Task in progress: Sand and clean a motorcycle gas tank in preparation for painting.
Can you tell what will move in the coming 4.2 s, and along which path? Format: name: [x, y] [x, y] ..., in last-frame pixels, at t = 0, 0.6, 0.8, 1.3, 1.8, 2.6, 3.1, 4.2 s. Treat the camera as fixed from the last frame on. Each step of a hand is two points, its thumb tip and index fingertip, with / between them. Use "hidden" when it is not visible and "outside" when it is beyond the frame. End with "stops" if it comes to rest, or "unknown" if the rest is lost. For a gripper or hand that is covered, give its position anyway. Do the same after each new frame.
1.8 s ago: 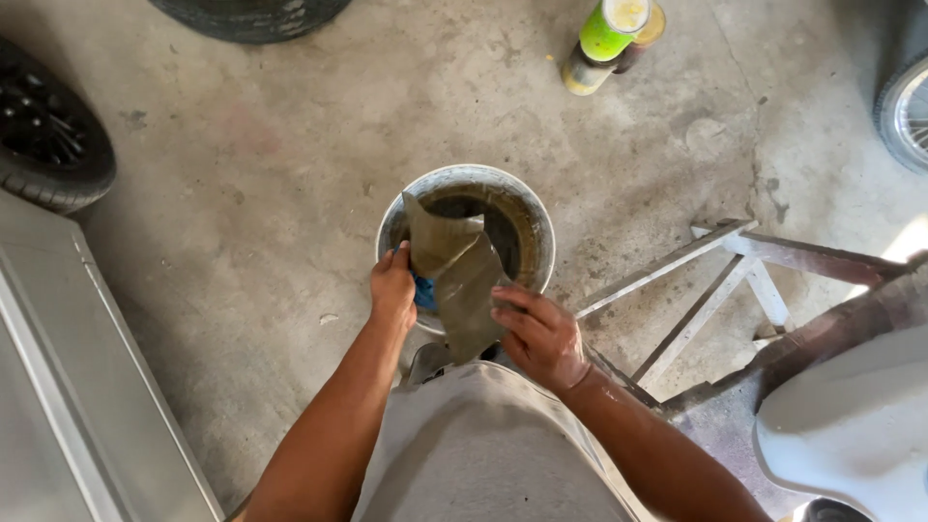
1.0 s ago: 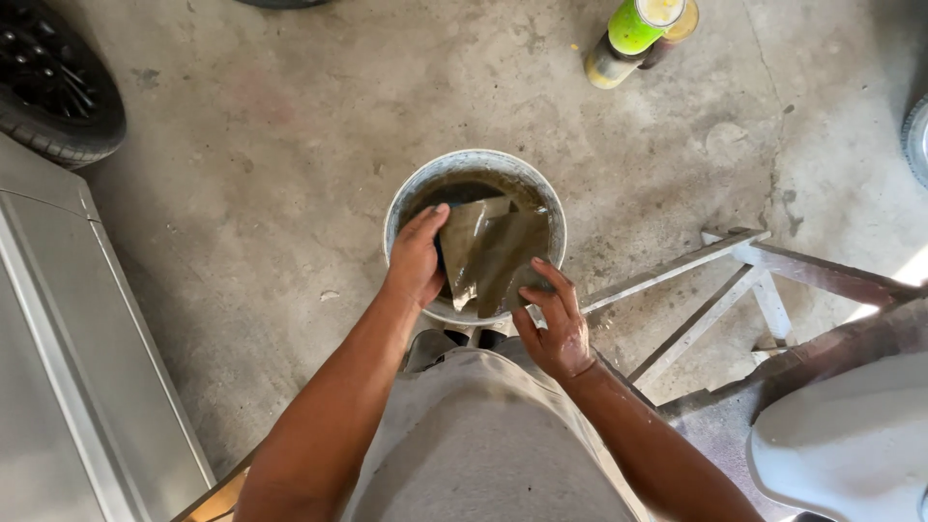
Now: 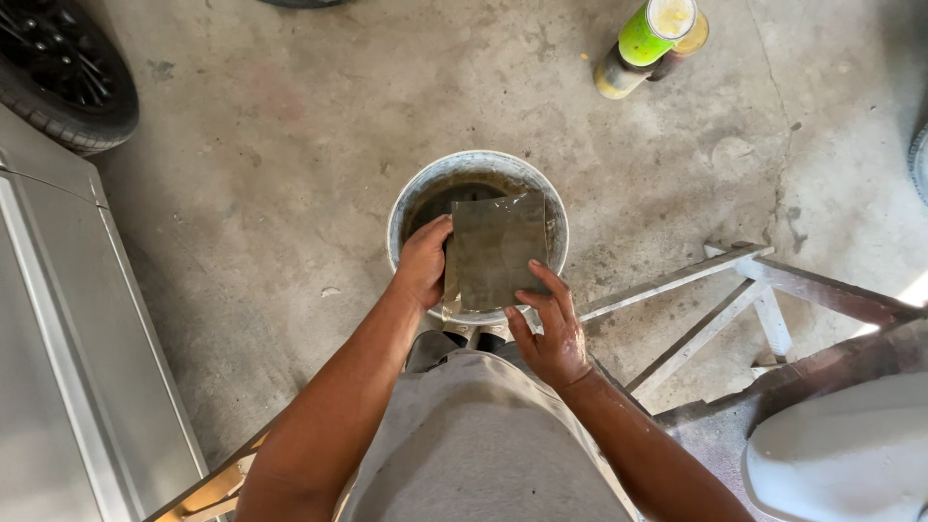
blue cloth rag: hidden [421, 230] [396, 194] [654, 283] outside outside outside outside
olive sandpaper sheet: [499, 252] [541, 280] [548, 253] [677, 372] outside outside outside outside
dark gray sandpaper sheet with olive back: [451, 283] [473, 246] [473, 246] [473, 246] hidden hidden hidden hidden
left hand: [452, 218]/[471, 218] [448, 214]/[436, 228] [420, 195]/[403, 199] [657, 293]/[651, 285] outside outside outside outside/[916, 521]
right hand: [508, 311]/[520, 295] [527, 284]/[532, 255] [535, 294]/[554, 259] [668, 397]/[672, 391] outside outside outside outside

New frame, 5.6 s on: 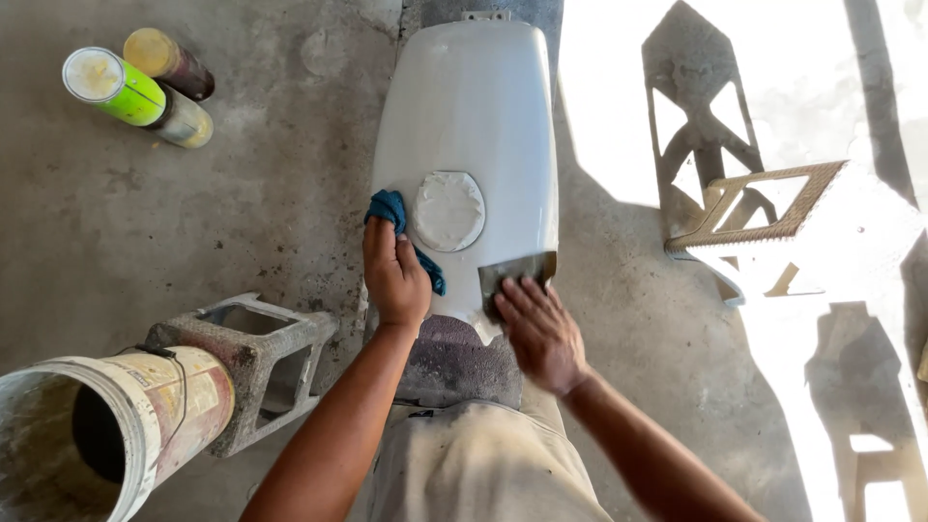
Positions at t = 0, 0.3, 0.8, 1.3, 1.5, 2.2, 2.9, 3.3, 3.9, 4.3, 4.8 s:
olive sandpaper sheet: [518, 278] [519, 137] [511, 83] [514, 80] [525, 218] [523, 260] [534, 193] [544, 293] [544, 290] [553, 290] [586, 258]
right hand: [512, 306]/[501, 286] [510, 175]/[504, 142] [498, 129]/[491, 94] [504, 113]/[495, 78] [516, 254]/[509, 225] [510, 296]/[507, 263] [513, 237]/[523, 190] [528, 315]/[549, 273] [526, 302]/[553, 255] [528, 317]/[567, 270] [486, 359]/[522, 299]

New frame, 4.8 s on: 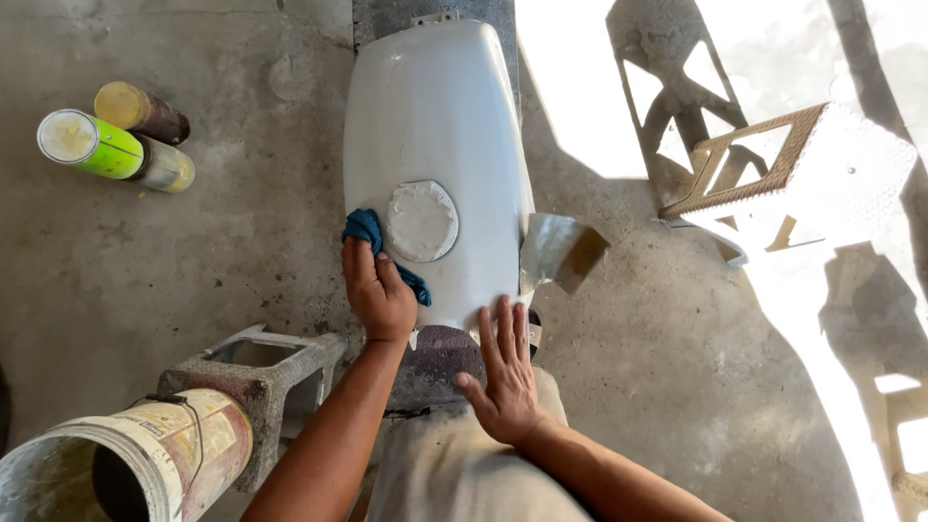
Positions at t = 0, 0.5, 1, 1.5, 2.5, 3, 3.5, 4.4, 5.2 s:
blue cloth rag: [365, 231] [365, 228] [409, 265] [519, 198] outside outside outside outside outside
dark gray sandpaper sheet with olive back: hidden hidden hidden hidden [167, 509] [167, 509] [247, 425] outside [203, 481]
left hand: [381, 253]/[368, 224] [382, 252]/[369, 220] [424, 293]/[416, 266] [525, 232]/[521, 196] outside outside outside outside outside
right hand: [469, 360]/[497, 295] [554, 246]/[550, 251] [513, 329]/[511, 321] [561, 305]/[550, 286] [243, 491]/[225, 476] [211, 443]/[208, 427] [282, 419]/[267, 389] [180, 492]/[175, 484] [215, 439]/[229, 435]

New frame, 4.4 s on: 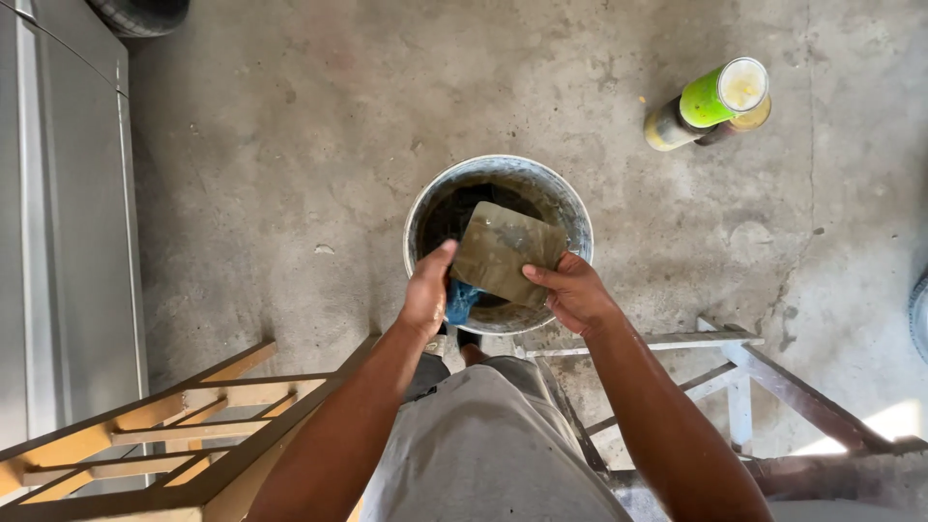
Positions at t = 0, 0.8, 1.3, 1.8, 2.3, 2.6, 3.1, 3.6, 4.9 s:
blue cloth rag: [461, 300] [466, 279] [459, 245] [510, 259] [533, 254] [581, 373] outside outside [891, 498]
dark gray sandpaper sheet with olive back: [508, 254] [518, 269] [548, 259] [558, 259] [576, 279] [634, 369] outside outside outside
left hand: [450, 245]/[471, 246] [473, 296]/[469, 288] [449, 251]/[447, 249] [537, 264]/[543, 256] [566, 270]/[560, 269] [621, 335]/[604, 335] outside outside outside/[891, 491]
right hand: [529, 269]/[523, 247] [539, 258]/[528, 256] [550, 262]/[547, 259] [549, 261]/[546, 253] [588, 279]/[586, 266] [639, 362]/[658, 355] outside outside outside

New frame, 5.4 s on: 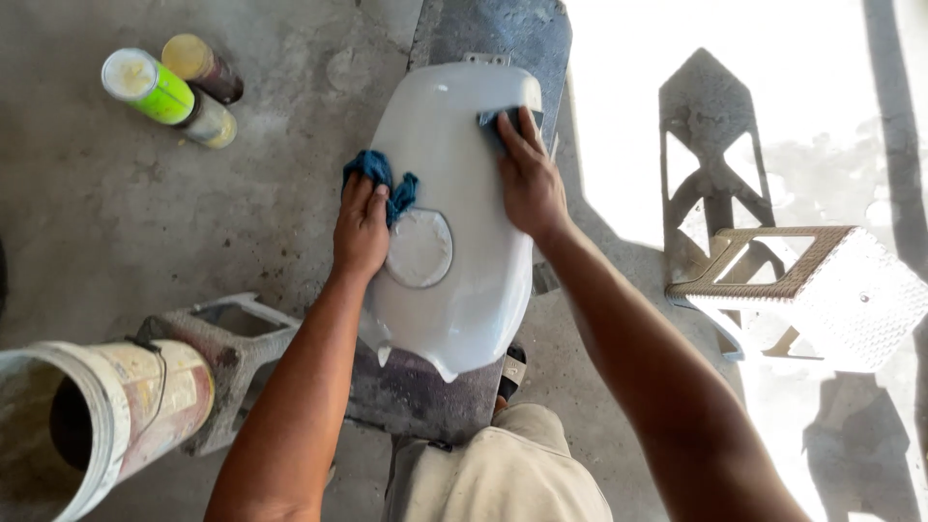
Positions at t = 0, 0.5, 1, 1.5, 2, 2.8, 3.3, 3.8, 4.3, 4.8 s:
blue cloth rag: [378, 180] [372, 169] [456, 134] [477, 119] [481, 117] [475, 110] [478, 105] [485, 107] [483, 104] [476, 107]
dark gray sandpaper sheet with olive back: [502, 128] [516, 120] [544, 109] [532, 92] [541, 98] [546, 229] [547, 243] [547, 245] [543, 231] [532, 166]
left hand: [380, 188]/[372, 168] [377, 178]/[368, 152] [483, 171]/[476, 164] [515, 146]/[504, 124] [523, 148]/[508, 122] [518, 140]/[503, 108] [523, 138]/[505, 109] [523, 142]/[507, 115] [523, 137]/[505, 110] [514, 139]/[496, 109]
right hand: [510, 173]/[503, 130] [522, 153]/[525, 121] [540, 128]/[532, 107] [540, 100]/[526, 83] [547, 103]/[538, 86] [548, 232]/[543, 204] [553, 249]/[543, 229] [553, 234]/[545, 216] [553, 257]/[542, 226] [538, 176]/[532, 147]

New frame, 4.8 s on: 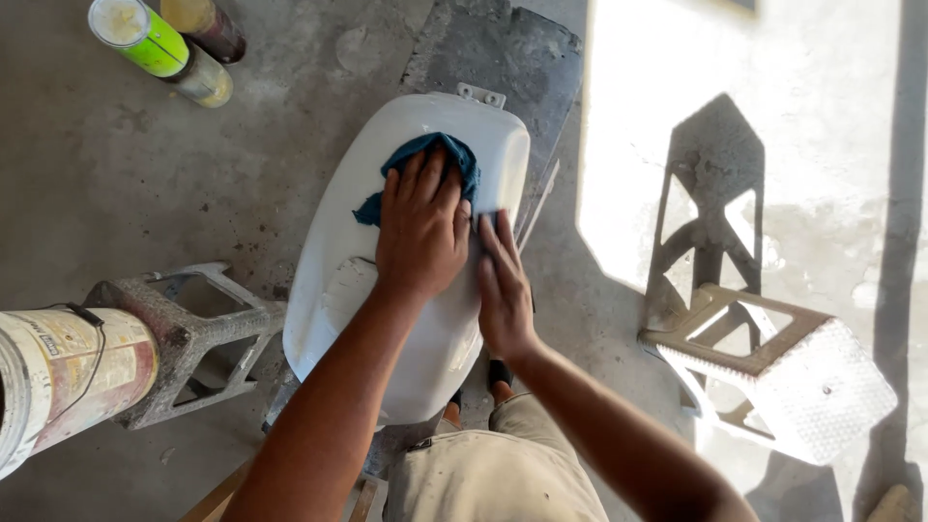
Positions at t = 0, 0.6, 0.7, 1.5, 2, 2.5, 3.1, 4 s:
blue cloth rag: [428, 161] [428, 157] [429, 158] [430, 158] [430, 158] [432, 169] [439, 191] [421, 367]
dark gray sandpaper sheet with olive back: [487, 228] [518, 142] [522, 117] [528, 166] [528, 140] [520, 169] [502, 285] [489, 343]
left hand: [463, 203]/[452, 164] [464, 204]/[455, 166] [463, 201]/[454, 165] [465, 202]/[455, 179] [466, 208]/[454, 174] [466, 215]/[456, 179] [475, 239]/[472, 208] [430, 424]/[444, 385]
right hand: [491, 241]/[493, 206] [526, 159]/[516, 137] [531, 130]/[512, 134] [530, 175]/[510, 199] [526, 160]/[516, 155] [525, 180]/[528, 152] [505, 296]/[498, 272] [491, 354]/[471, 332]

